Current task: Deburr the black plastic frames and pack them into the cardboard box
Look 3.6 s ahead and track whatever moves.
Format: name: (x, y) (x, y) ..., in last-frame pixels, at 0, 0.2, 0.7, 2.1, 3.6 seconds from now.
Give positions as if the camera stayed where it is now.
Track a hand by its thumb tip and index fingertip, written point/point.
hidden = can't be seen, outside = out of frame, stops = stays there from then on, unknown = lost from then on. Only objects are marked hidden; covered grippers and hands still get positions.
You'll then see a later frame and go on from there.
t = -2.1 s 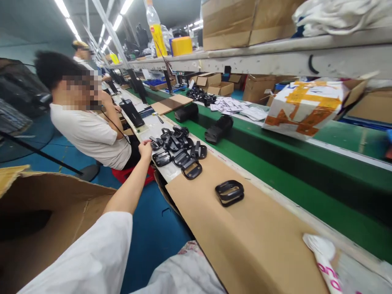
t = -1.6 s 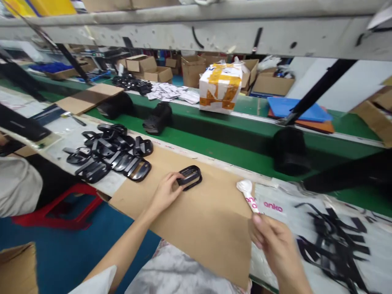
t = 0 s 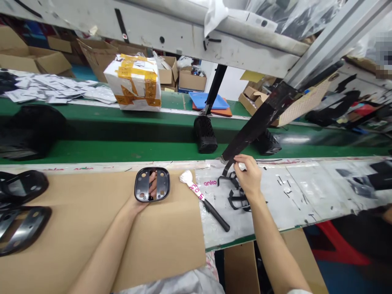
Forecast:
black plastic frame: (152, 185) (154, 185) (165, 186) (169, 188) (170, 188)
bent black strip: (227, 171) (220, 166) (174, 176) hidden hidden
left hand: (159, 175)/(153, 182) (161, 175)/(154, 183) (163, 173)/(162, 177) (162, 180)/(163, 174) (158, 171)/(158, 185)
right hand: (238, 161)/(235, 160) (232, 160)/(235, 158) (174, 173)/(174, 173) (174, 177)/(172, 166) (177, 174)/(169, 169)

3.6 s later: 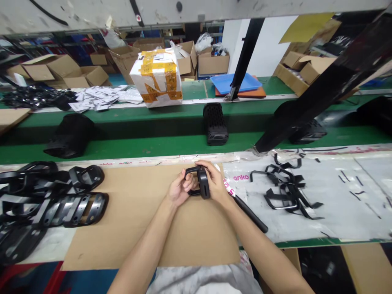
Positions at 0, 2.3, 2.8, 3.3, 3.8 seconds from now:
black plastic frame: (198, 182) (181, 181) (183, 172) (192, 174) (195, 174)
hammer with white-wrapped head: (239, 201) (239, 201) (230, 189) (211, 202) (209, 203)
right hand: (204, 168)/(196, 163) (194, 179)/(192, 182) (237, 201)/(235, 196) (217, 211)/(212, 200) (219, 216)/(216, 201)

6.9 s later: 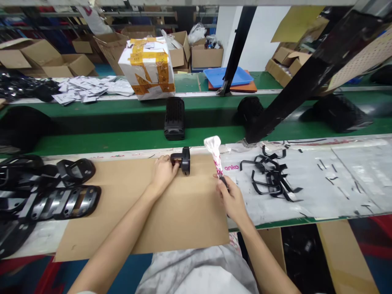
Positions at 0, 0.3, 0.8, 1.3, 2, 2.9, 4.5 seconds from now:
black plastic frame: (182, 161) (180, 161) (185, 162) (185, 163) (177, 168) (187, 181) outside
hammer with white-wrapped head: (219, 167) (203, 184) (212, 178) (201, 185) (212, 178) hidden (202, 169)
left hand: (177, 163)/(175, 164) (175, 163)/(173, 167) (176, 164)/(175, 167) (175, 164)/(175, 165) (175, 161)/(174, 167) (168, 174)/(179, 183) outside
right hand: (218, 180)/(213, 178) (207, 196)/(205, 181) (210, 194)/(211, 178) (204, 195)/(203, 181) (215, 192)/(213, 177) (193, 167)/(184, 161) (189, 173)/(188, 171)

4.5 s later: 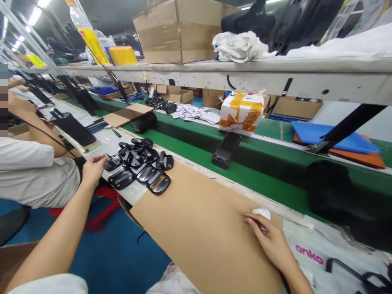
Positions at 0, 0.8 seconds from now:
left hand: (108, 154)/(105, 160) (245, 217)/(240, 219)
right hand: (249, 218)/(244, 214) (322, 249)/(311, 238)

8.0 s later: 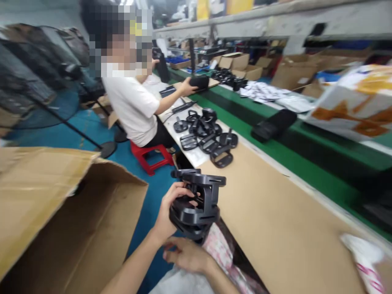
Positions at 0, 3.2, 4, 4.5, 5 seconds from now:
black plastic frame: (195, 227) (318, 201) (334, 205) (388, 239) (332, 209)
black plastic frame: (193, 211) (273, 193) (251, 186) stops
black plastic frame: (207, 188) (285, 177) (283, 183) stops
black plastic frame: (187, 176) (263, 161) stops
left hand: (195, 201)/(193, 198) (271, 180)/(267, 166) (240, 174)/(250, 162) (382, 220)/(362, 207) (355, 211)/(351, 212)
right hand: (162, 258)/(161, 248) (311, 210)/(316, 213) (343, 223)/(329, 216) (391, 279)/outside outside

